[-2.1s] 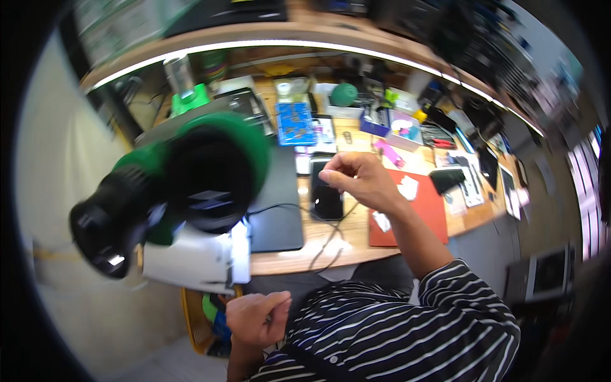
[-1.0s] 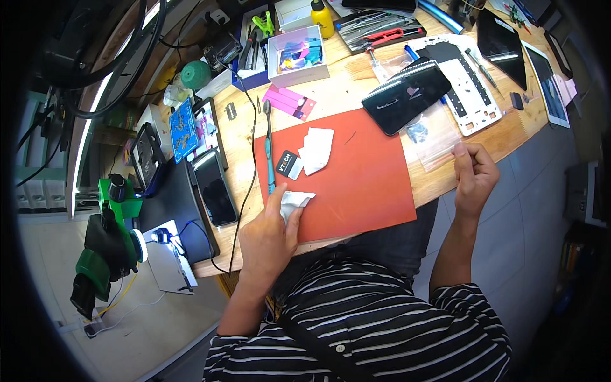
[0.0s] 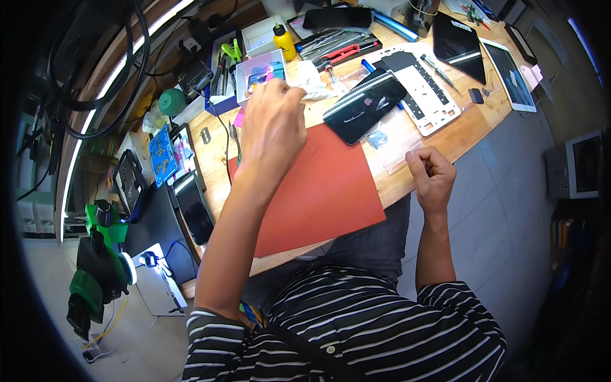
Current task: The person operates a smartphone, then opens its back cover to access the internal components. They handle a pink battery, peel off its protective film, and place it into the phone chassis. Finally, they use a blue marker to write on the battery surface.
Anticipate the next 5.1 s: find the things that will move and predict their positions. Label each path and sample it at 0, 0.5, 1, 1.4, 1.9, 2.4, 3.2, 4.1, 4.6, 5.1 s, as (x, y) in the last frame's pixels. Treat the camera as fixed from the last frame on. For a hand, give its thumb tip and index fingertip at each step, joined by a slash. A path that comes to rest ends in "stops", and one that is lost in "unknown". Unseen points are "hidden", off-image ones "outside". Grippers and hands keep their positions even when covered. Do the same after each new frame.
black smartphone: (365, 106) (365, 106) (365, 106) (365, 106) (373, 96) (339, 122) (337, 143) stops
crumpled white cloth: (310, 81) (306, 81) (306, 81) (306, 81) (306, 81) (306, 81) (306, 81) (320, 24) (298, 55) (298, 55)
left hand: (301, 108)/(299, 95) (311, 149)/(307, 149) (415, 221)/(434, 204) (377, 151)/(389, 111) (371, 125)/(351, 69) (352, 139)/(308, 88) (331, 231)/(309, 195) (324, 245)/(335, 218) (323, 254)/(320, 222) (297, 258)/(285, 244)
right hand: (410, 153)/(411, 160) (419, 170)/(418, 169) (425, 207)/(416, 196) (449, 163)/(455, 164) (449, 183)/(450, 180) (485, 161)/(482, 159) (397, 146)/(399, 143) (323, 25)/(327, 19) (363, 101)/(362, 96) (366, 160)/(369, 140)

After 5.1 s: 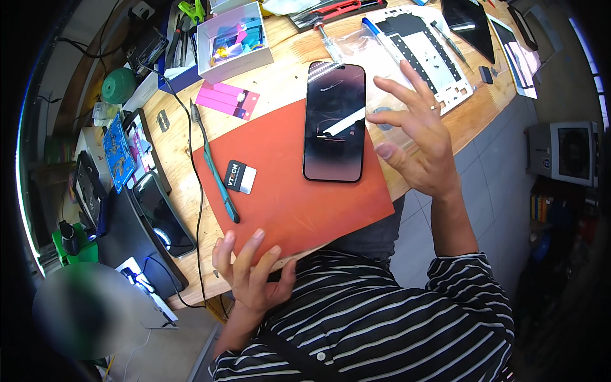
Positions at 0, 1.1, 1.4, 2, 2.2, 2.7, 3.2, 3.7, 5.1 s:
right hand: (374, 148)/(375, 120) (366, 165)/(360, 143) (368, 162)/(361, 141) (359, 169)/(355, 140) (360, 170)/(357, 144) (358, 179)/(350, 156) (375, 150)/(364, 134) (370, 161)/(357, 143) (382, 140)/(369, 127)

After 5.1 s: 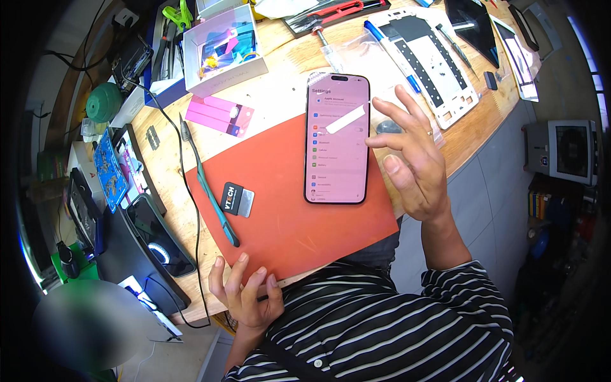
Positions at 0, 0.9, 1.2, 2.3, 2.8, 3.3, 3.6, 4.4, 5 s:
right hand: (387, 158)/(373, 143) (386, 159)/(375, 145) (383, 171)/(371, 153) (385, 145)/(395, 142) (384, 165)/(371, 138) (371, 170)/(361, 111) (372, 182)/(360, 134) (377, 176)/(365, 128) (394, 139)/(409, 136)

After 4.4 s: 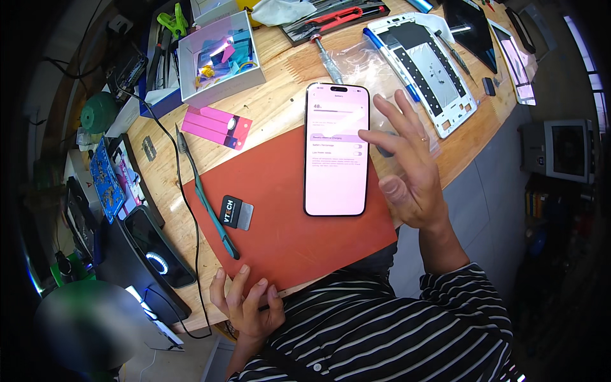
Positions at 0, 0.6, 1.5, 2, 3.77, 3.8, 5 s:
black smartphone: (336, 149) (336, 149) (336, 149) (336, 149) (321, 146) (324, 151) (345, 194)
left hand: (267, 289)/(260, 282) (268, 289)/(260, 282) (266, 283)/(259, 279) (270, 283)/(262, 277) (348, 154)/(309, 82) (347, 162)/(314, 85) (341, 241)/(310, 191)
right hand: (377, 189)/(363, 139) (392, 150)/(407, 147) (349, 178)/(346, 68) (424, 134)/(403, 30) (415, 186)/(414, 182) (417, 186)/(416, 182) (391, 180)/(390, 148)

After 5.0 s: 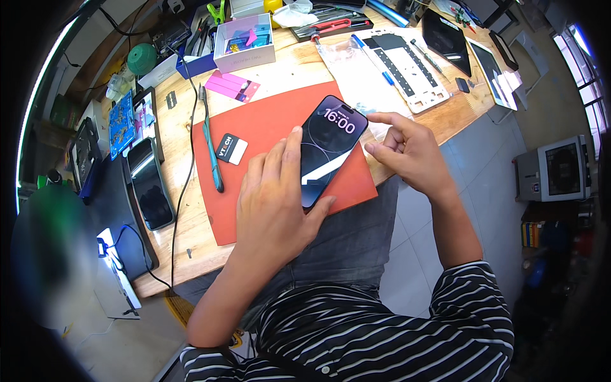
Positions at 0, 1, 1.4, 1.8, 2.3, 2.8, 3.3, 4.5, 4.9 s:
black smartphone: (328, 149) (328, 149) (307, 154) (302, 161) (302, 162) (305, 160) (308, 151) (333, 138) (317, 153)
black L-shaped battery: hidden hidden hidden hidden hidden hidden hidden (430, 124) (405, 123)
left hand: (323, 201)/(298, 129) (318, 193)/(298, 117) (274, 141)/(275, 114) (262, 132)/(283, 121) (263, 128)/(287, 128) (266, 132)/(287, 127) (251, 132)/(269, 124) (327, 197)/(309, 148) (183, 98)/(178, 92)
right hand: (370, 146)/(370, 122) (372, 130)/(365, 115) (346, 145)/(348, 136) (319, 147)/(320, 141) (315, 144)/(316, 140) (322, 132)/(326, 130) (354, 140)/(352, 139) (452, 127)/(448, 114) (415, 148)/(413, 131)

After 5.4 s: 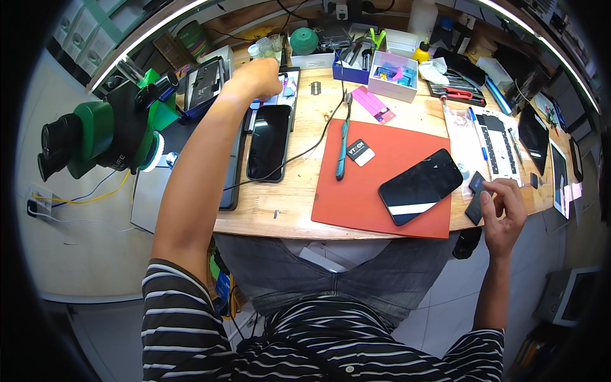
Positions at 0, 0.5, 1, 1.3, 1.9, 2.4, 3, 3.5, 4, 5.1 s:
black L-shaped battery: (475, 198) (475, 198) (475, 198) (475, 198) (475, 198) (475, 198) (475, 198) (475, 198) (475, 198) (488, 253)
pink adhesive strip sheet: hidden (272, 98) (257, 98) (332, 155) (486, 293) (489, 287) (442, 284) (438, 282) (489, 285) (476, 264)
clear protective film: hidden hidden hidden hidden (494, 277) (492, 276) (465, 226) hidden hidden hidden
left hand: (266, 90)/(265, 91) (253, 109)/(253, 106) (239, 98)/(235, 95) (293, 171)/(295, 169) (481, 292)/(502, 275) (495, 270)/(494, 271) (469, 221)/(466, 222) (473, 229)/(463, 221) (498, 244)/(508, 225) (465, 258)/(499, 217)
right hand: (485, 195)/(488, 185) (463, 176)/(465, 170) (497, 206)/(498, 203) (430, 272)/(412, 246) (476, 291)/(465, 286) (484, 289)/(481, 282) (442, 287)/(438, 287) (437, 290)/(437, 286) (489, 293)/(488, 292) (489, 261)/(482, 254)

